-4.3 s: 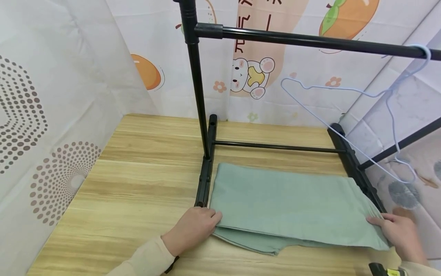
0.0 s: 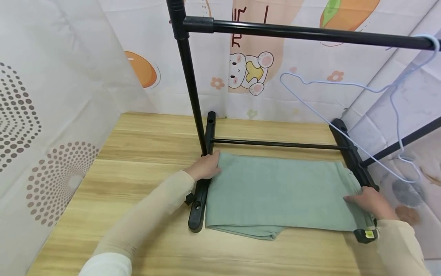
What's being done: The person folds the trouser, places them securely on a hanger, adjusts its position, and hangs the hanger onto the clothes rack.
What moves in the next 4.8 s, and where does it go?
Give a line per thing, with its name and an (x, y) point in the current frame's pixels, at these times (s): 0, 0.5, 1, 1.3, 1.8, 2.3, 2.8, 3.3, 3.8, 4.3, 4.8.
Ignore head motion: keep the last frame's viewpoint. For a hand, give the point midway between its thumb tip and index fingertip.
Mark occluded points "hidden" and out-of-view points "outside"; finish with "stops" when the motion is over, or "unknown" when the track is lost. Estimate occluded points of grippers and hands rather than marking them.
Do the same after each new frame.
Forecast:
left hand: (219, 161) (214, 184) (215, 176) (220, 185) (211, 182) (203, 180) (202, 184) stops
right hand: (357, 196) (358, 203) (358, 203) (355, 202) (361, 201) (356, 202) (367, 196) (372, 183) (385, 182) (400, 184) (422, 170)

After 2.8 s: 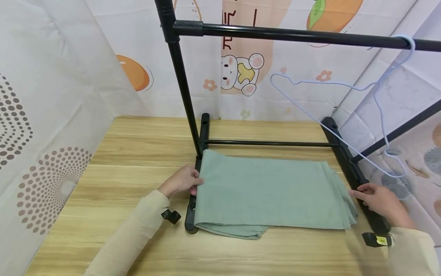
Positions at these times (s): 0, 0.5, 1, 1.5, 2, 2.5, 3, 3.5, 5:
right hand: (357, 191) (362, 178) (374, 177) (388, 178) (408, 163) (429, 134) (406, 115) (390, 101) (367, 84)

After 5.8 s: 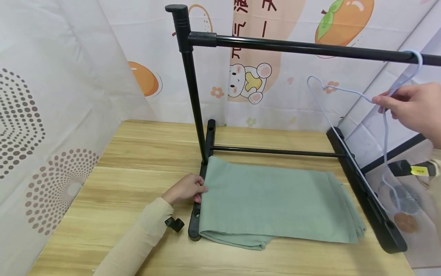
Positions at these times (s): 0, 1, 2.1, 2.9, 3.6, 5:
light green trousers: (277, 203) (277, 204) (276, 203) (276, 201) (277, 204) (293, 204)
light blue wire hanger: (364, 123) (367, 124) (287, 174) (263, 185) (250, 191) (248, 192)
left hand: (203, 192) (203, 193) (203, 192) (205, 190) (208, 190) (243, 217)
right hand: (381, 96) (393, 101) (303, 161) (279, 165) (266, 176) (259, 180)

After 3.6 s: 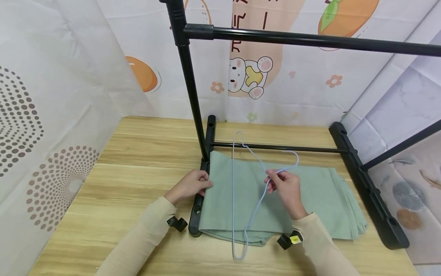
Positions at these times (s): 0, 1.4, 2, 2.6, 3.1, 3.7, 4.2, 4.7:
light green trousers: (277, 201) (294, 201) (297, 201) (298, 200) (296, 201) stops
light blue wire hanger: (251, 187) (249, 189) (250, 189) (244, 191) (238, 191) (222, 191) (218, 192) (216, 192)
left hand: (208, 187) (243, 214) (242, 201) (237, 179) (233, 167) (224, 168) (219, 169) (215, 169)
right hand: (267, 173) (259, 177) (258, 177) (250, 180) (239, 180) (224, 192) (242, 180) (247, 185)

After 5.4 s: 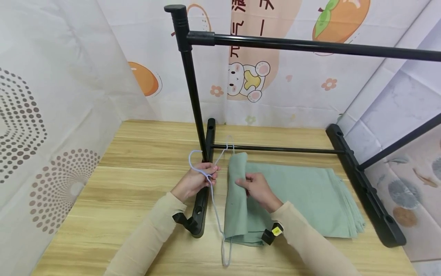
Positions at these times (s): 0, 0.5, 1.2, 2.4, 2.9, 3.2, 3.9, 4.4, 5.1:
light green trousers: (291, 198) (283, 194) (267, 174) (266, 192) (265, 192) (265, 193) (265, 193) (264, 194) (266, 189)
light blue wire hanger: (217, 192) (222, 192) (223, 184) (219, 177) (220, 177) (221, 178) (222, 178) (224, 178) (226, 176)
left hand: (217, 171) (224, 170) (223, 165) (216, 155) (218, 154) (220, 153) (223, 154) (226, 154) (228, 151)
right hand: (239, 185) (233, 173) (278, 138) (298, 180) (299, 191) (299, 194) (296, 181) (264, 176) (222, 194)

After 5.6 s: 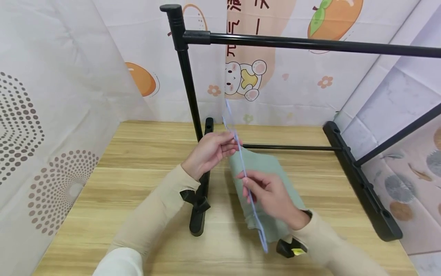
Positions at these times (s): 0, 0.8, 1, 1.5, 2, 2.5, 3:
light green trousers: (265, 180) (272, 181) (275, 171) (280, 163) (287, 153) stops
light blue wire hanger: (243, 165) (290, 117) (289, 114) (289, 111) (295, 103) (296, 110) (293, 110)
left hand: (235, 135) (270, 72) (271, 69) (275, 79) (278, 79) (282, 84) (280, 84)
right hand: (238, 181) (300, 121) (302, 117) (313, 119) (325, 106) (323, 112) (316, 115)

